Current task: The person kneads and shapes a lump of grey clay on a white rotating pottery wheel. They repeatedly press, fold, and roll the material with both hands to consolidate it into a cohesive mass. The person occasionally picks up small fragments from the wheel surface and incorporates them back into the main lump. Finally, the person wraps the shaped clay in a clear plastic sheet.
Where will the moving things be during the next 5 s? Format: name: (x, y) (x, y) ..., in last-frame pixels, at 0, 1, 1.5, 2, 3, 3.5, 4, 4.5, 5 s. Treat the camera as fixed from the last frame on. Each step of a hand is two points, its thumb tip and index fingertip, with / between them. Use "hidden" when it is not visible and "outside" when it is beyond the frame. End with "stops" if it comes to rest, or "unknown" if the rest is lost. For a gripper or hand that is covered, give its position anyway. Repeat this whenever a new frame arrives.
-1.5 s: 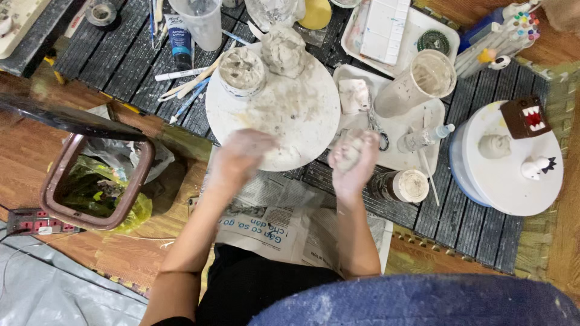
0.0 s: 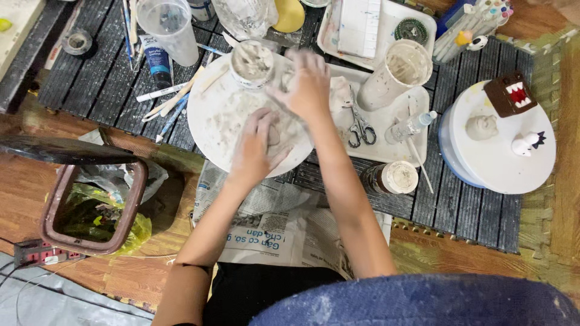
large grey clay lump: (290, 74) (305, 111) (249, 147) (265, 142) (260, 127) (261, 129) (260, 140) (248, 137) (247, 138)
palm-sized grey clay lump: (271, 132) (243, 134) hidden hidden hidden hidden hidden hidden hidden
left hand: (288, 148)/(274, 116) (262, 139)/(242, 113) (260, 159)/(230, 110) (285, 173)/(274, 107) (264, 139)/(246, 109) (248, 121)/(251, 115) (250, 122)/(253, 124) (217, 154)/(233, 116) (230, 150)/(236, 121)
right hand: (275, 79)/(294, 53) (297, 102)/(305, 103) (281, 121)/(268, 117) (281, 126)/(266, 108) (251, 140)/(280, 90) (264, 120)/(267, 112) (262, 119)/(269, 112) (236, 133)/(244, 116) (233, 134)/(249, 126)

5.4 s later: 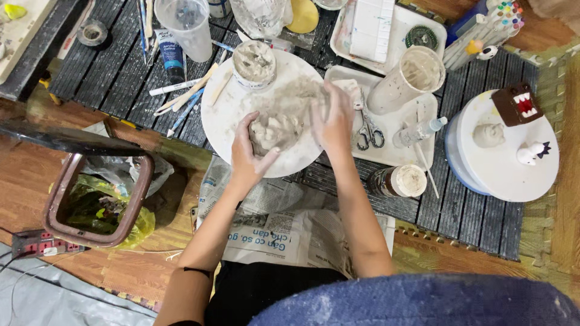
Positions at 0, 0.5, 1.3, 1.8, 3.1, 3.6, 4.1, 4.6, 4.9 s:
large grey clay lump: (275, 130) (276, 130) (271, 141) (271, 150) (276, 137) (272, 134) (253, 144) (241, 136) (245, 140)
left hand: (280, 150)/(254, 115) (282, 147)/(256, 113) (280, 158)/(261, 120) (286, 168)/(258, 125) (278, 156)/(262, 118) (276, 143)/(262, 123) (227, 145)/(235, 112) (216, 145)/(222, 118) (217, 139)/(220, 119)
right hand: (308, 102)/(320, 82) (299, 94)/(307, 88) (289, 128)/(289, 116) (272, 153)/(282, 141) (283, 151)/(283, 120) (280, 136)/(287, 118) (267, 143)/(267, 132) (236, 142)/(242, 109) (240, 135)/(241, 113)

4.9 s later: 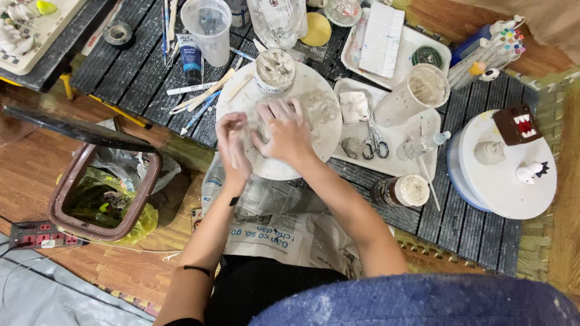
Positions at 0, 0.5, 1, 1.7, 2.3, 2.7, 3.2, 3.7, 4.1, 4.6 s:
large grey clay lump: (265, 132) (287, 148) (294, 151) (300, 145) (289, 143) (281, 146) (283, 143) stops
left hand: (234, 133)/(236, 115) (252, 143)/(253, 134) (252, 134)/(247, 132) (279, 142)/(274, 137) (289, 151)/(280, 128) (282, 135)/(281, 140) (262, 150)/(253, 123) (250, 146)/(243, 126) (250, 154)/(246, 140) (291, 163)/(268, 116)
right hand: (255, 131)/(258, 110) (277, 136)/(280, 134) (280, 152)/(285, 150) (328, 141)/(325, 130) (309, 140)/(306, 131) (288, 124)/(289, 129) (304, 131)/(300, 119) (328, 125)/(334, 107) (329, 126)/(330, 113) (334, 136)/(322, 130)

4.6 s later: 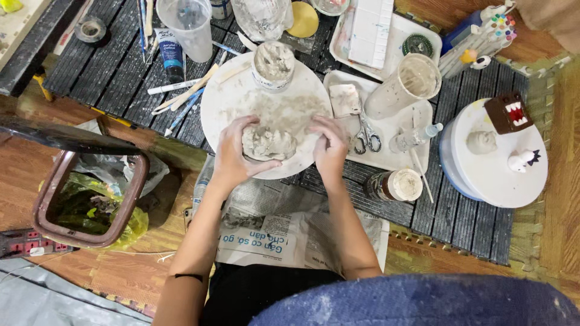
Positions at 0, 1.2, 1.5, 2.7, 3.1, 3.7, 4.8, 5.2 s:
large grey clay lump: (268, 144) (261, 132) (260, 135) (242, 133) (246, 137) (238, 131) (273, 133) (272, 113)
left hand: (280, 165)/(254, 117) (255, 115)/(256, 115) (253, 116)/(257, 125) (210, 145)/(220, 112) (205, 145)/(216, 116) (198, 142)/(202, 119) (274, 140)/(266, 115) (274, 107)/(265, 101)
right hand: (323, 135)/(310, 129) (261, 131)/(263, 112) (261, 126)/(265, 126) (238, 137)/(238, 104) (238, 154)/(244, 122) (231, 142)/(234, 112) (283, 132)/(288, 116) (268, 107)/(277, 101)

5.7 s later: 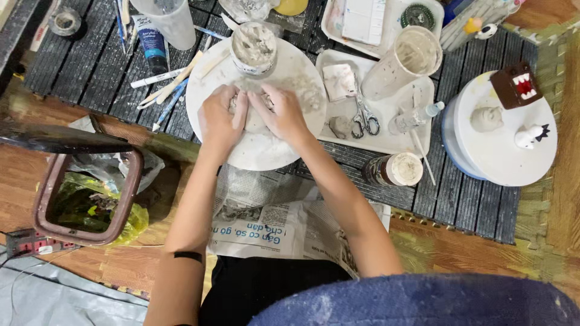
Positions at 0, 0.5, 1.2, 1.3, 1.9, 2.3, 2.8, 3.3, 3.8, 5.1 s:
large grey clay lump: (249, 109) (227, 112) (286, 127) (315, 126) (315, 131) (315, 133) (315, 137) (240, 134) (252, 147) (263, 133)
round white pottery wheel: (256, 103) (256, 103) (251, 108) (250, 109) (248, 108) (249, 111) (257, 117) (245, 126) stops
left hand: (247, 94)/(240, 96) (207, 121)/(199, 98) (205, 131)/(191, 91) (201, 132)/(189, 90) (220, 130)/(206, 92) (233, 132)/(214, 96) (241, 130)/(230, 105) (259, 147)/(230, 107) (246, 153)/(218, 123) (237, 122)/(231, 99)
right hand: (250, 95)/(258, 85) (232, 137)/(229, 119) (275, 136)/(277, 105) (298, 131)/(295, 104) (273, 80)/(284, 95) (301, 93)/(303, 99) (311, 137)/(310, 142) (287, 139)/(281, 133) (293, 137)/(285, 132) (279, 146)/(276, 116)

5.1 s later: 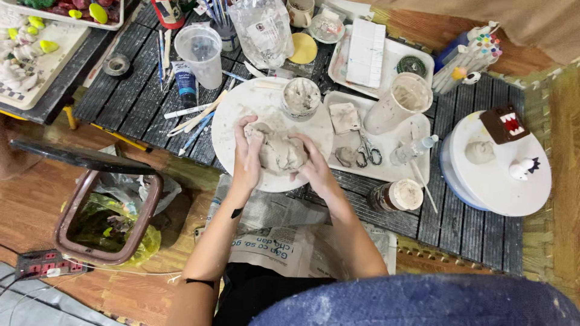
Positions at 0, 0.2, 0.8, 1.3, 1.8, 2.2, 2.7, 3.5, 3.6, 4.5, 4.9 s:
large grey clay lump: (279, 150) (281, 151) (280, 149) (350, 146) (313, 138) (308, 147) (316, 126) (314, 143) (315, 144) (321, 139) (300, 154)
small grey clay piece: (345, 156) (345, 156) (345, 156) (345, 156) (345, 156) (345, 156) (345, 156) (345, 156) (345, 156) (339, 158) (311, 150)
left hand: (258, 138)/(254, 119) (276, 167)/(262, 125) (288, 164)/(265, 128) (250, 138)/(231, 105) (240, 132)/(222, 111) (244, 133)/(222, 112) (308, 156)/(294, 115) (321, 131)/(314, 136) (322, 132)/(314, 136) (327, 165)/(324, 137) (316, 160)/(311, 133)
right hand: (293, 163)/(290, 136) (303, 162)/(295, 138) (303, 164)/(303, 133) (372, 135)/(355, 122) (291, 146)/(306, 118) (286, 150)/(299, 133) (332, 101)/(331, 95) (337, 106)/(324, 128) (337, 107)/(324, 124) (356, 149)/(345, 140) (328, 139)/(313, 134)

